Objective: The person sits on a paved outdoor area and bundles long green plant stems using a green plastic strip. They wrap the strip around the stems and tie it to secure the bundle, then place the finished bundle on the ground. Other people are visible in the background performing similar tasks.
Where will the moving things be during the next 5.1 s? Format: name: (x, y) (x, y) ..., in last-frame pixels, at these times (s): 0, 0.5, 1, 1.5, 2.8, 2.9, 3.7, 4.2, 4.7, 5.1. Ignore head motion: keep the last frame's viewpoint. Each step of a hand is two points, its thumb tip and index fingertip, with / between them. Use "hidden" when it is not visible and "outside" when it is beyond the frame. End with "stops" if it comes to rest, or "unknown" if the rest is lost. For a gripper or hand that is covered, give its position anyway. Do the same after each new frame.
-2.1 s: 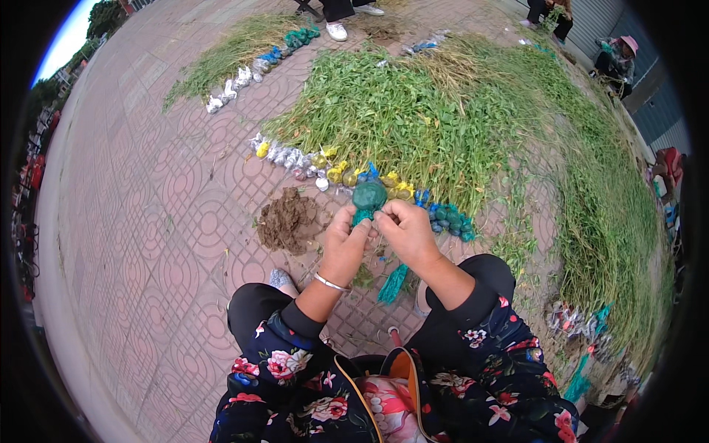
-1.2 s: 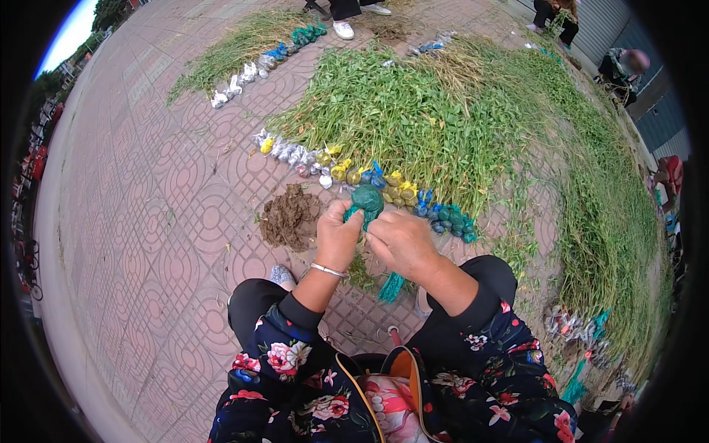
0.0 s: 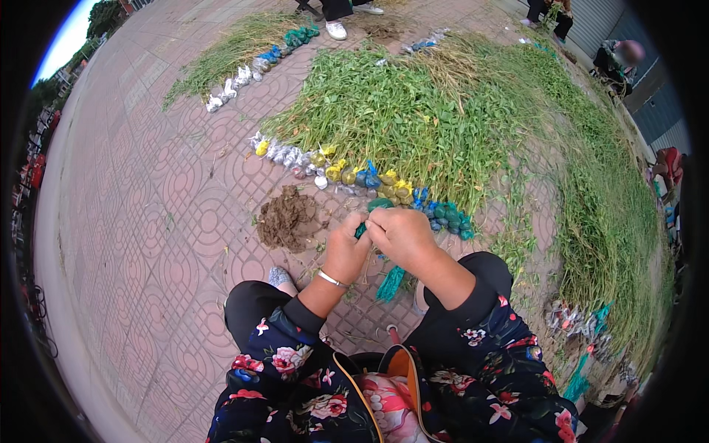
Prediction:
plant stem bundle with green plastic-wrapped root ball: (377, 207) (371, 212) (377, 211) (374, 213) (359, 208) (361, 208) (380, 202) (383, 197) (361, 188) (354, 193)
left hand: (371, 229)/(368, 222) (365, 219)/(365, 221) (367, 218)/(368, 220) (365, 215)/(366, 220) (351, 212)/(353, 217) (351, 212)/(354, 217) (372, 202)/(369, 213) (372, 211)/(368, 214) (359, 200)/(359, 206) (356, 195)/(360, 206)
right hand: (371, 224)/(381, 227) (382, 210)/(380, 203) (382, 214)/(380, 192) (379, 216)/(377, 195) (368, 210)/(369, 214) (371, 208)/(372, 211) (389, 195)/(394, 204) (393, 177)/(395, 181) (368, 186)/(365, 178) (350, 199)/(345, 189)

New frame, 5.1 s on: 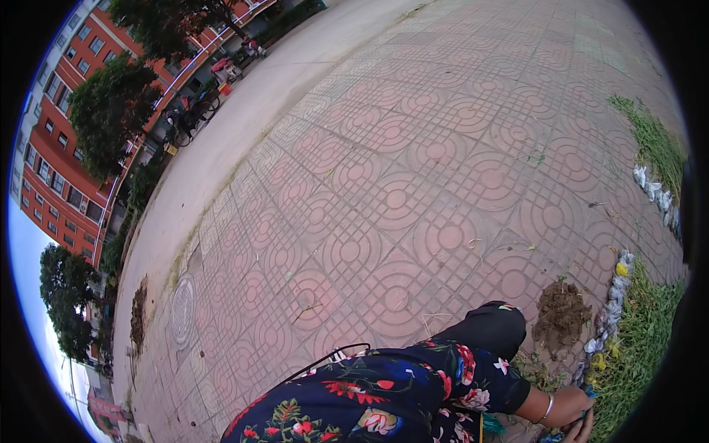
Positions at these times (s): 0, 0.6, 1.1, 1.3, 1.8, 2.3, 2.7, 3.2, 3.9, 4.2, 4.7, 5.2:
plant stem bundle with green plastic-wrapped root ball: (584, 413) (587, 396) (593, 398) (596, 407) (584, 429) (579, 439) (578, 442) (591, 423) (589, 423) (585, 429) stops
left hand: (580, 409)/(571, 413) (578, 419)/(573, 415) (581, 410)/(581, 406) (580, 412)/(584, 408) (568, 429)/(577, 421) (564, 442)/outside outside (577, 430)/(575, 432) (582, 419)/(574, 424) (578, 424)/(573, 429) (572, 438)/(573, 436) (579, 421)/(574, 424)
right hand: (583, 419)/(590, 409) (581, 415)/(591, 405) (580, 412)/(590, 405) (584, 416)/(591, 412) (581, 437)/(581, 435) outside outside outside/(593, 440) (559, 441)/outside (571, 441)/outside outside outside

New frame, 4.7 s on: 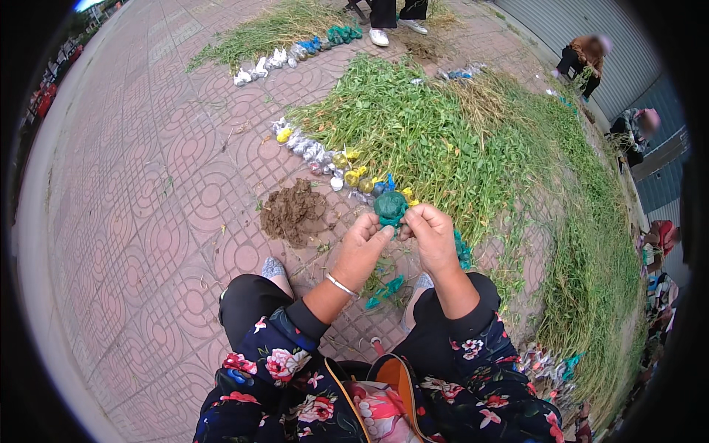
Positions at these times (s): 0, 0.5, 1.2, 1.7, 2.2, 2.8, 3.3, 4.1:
plant stem bundle with green plastic-wrapped root ball: (390, 208) (383, 210) (373, 205) (378, 208) (382, 211) (387, 211) (380, 218) (397, 226)
left hand: (390, 226)/(392, 221) (370, 219)/(374, 224) (361, 214)/(370, 217) (367, 216)/(377, 217) (376, 223)/(378, 224) (377, 224)/(377, 224) (374, 229)/(369, 228) (369, 230)/(384, 222)
right hand: (407, 212)/(404, 223) (396, 233)/(398, 237) (391, 237)/(393, 240) (391, 236)/(390, 235) (398, 233)/(406, 220) (406, 229)/(410, 227) (387, 240)/(389, 236) (404, 234)/(407, 230)

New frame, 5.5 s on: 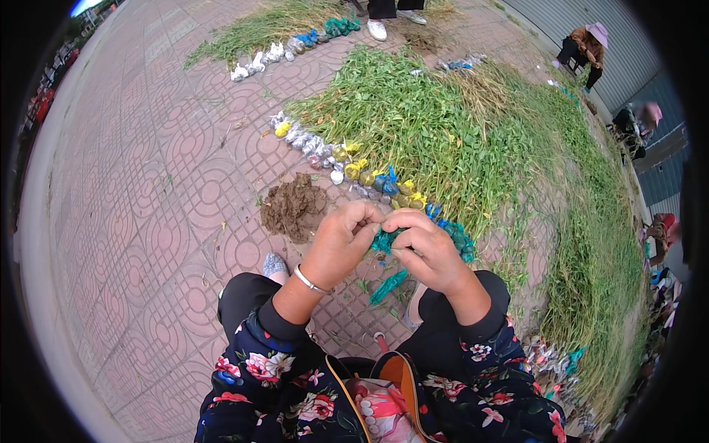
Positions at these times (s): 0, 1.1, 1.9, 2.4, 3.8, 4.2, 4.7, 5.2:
plant stem bundle with green plastic-wrapped root ball: (388, 238) (393, 226) (395, 225) (393, 224) (394, 208) (396, 200) (398, 198) (423, 200)
left hand: (375, 230)/(378, 222) (385, 239)/(381, 233) (394, 242)/(391, 236) (395, 245)/(390, 237) (391, 221)/(390, 226) (395, 217)/(392, 221) (402, 217)/(399, 218) (400, 225)/(406, 213)
right hand: (398, 251)/(400, 248) (392, 238)/(395, 235) (399, 225)/(393, 191) (401, 216)/(401, 180) (409, 216)/(408, 189) (404, 221)/(403, 198) (404, 219)/(405, 209) (432, 216)/(436, 209)

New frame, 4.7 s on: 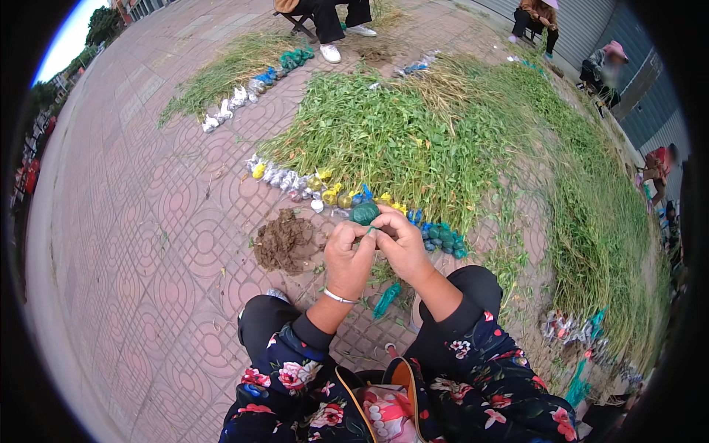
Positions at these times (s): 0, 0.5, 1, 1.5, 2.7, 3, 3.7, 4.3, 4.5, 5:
plant stem bundle with green plastic-wrapped root ball: (364, 215) (388, 212) (391, 210) (367, 240) (369, 249) (368, 240) (379, 224) (387, 223) (379, 225) (363, 223)
left hand: (371, 232)/(368, 233) (371, 240)/(373, 228) (379, 242)/(361, 204) (389, 250)/(372, 211) (370, 237)/(379, 215) (368, 234)/(372, 210) (372, 248)/(383, 245) (361, 246)/(370, 257) (366, 245)/(372, 253) (360, 238)/(362, 245)
right hand: (375, 233)/(374, 224) (400, 225)/(402, 217) (404, 215)/(402, 210) (377, 233)/(375, 233) (373, 248)/(376, 249) (376, 245)/(380, 245) (390, 222)/(390, 226) (401, 215)/(402, 221) (388, 224)/(390, 227) (375, 241)/(374, 234)

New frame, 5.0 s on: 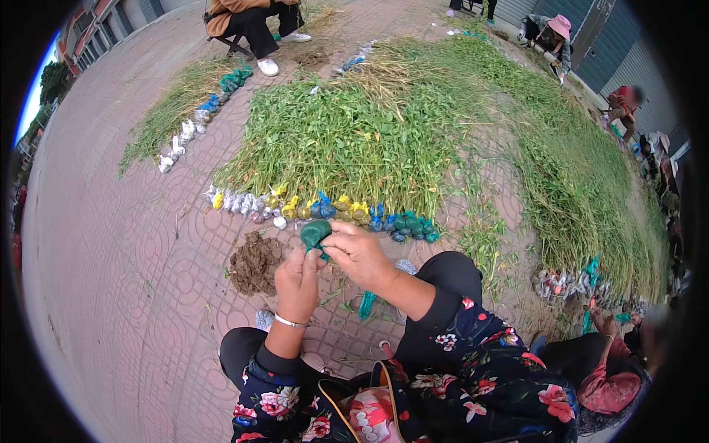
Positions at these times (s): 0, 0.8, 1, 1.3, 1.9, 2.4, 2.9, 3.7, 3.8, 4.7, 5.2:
plant stem bundle with green plastic-wrapped root ball: (316, 235) (308, 233) (303, 234) (291, 232) (302, 228) (307, 230) (315, 235) stops
left hand: (315, 250)/(321, 256) (303, 247)/(313, 249) (305, 247)/(315, 247) (294, 245)/(303, 245) (292, 244)/(301, 251) (298, 248)/(300, 259) (309, 249)/(311, 260) (307, 246)/(312, 256) (308, 247)/(312, 256) (304, 249)/(304, 248) (301, 251)/(304, 246)
right hand: (332, 249)/(329, 243) (325, 243)/(322, 238) (320, 243)/(317, 237) (311, 243)/(309, 237) (315, 240)/(316, 237) (319, 242)/(319, 237) (322, 242)/(321, 238) (325, 239)/(324, 234) (326, 236)/(325, 231) (321, 242)/(321, 237) (324, 241)/(322, 238)

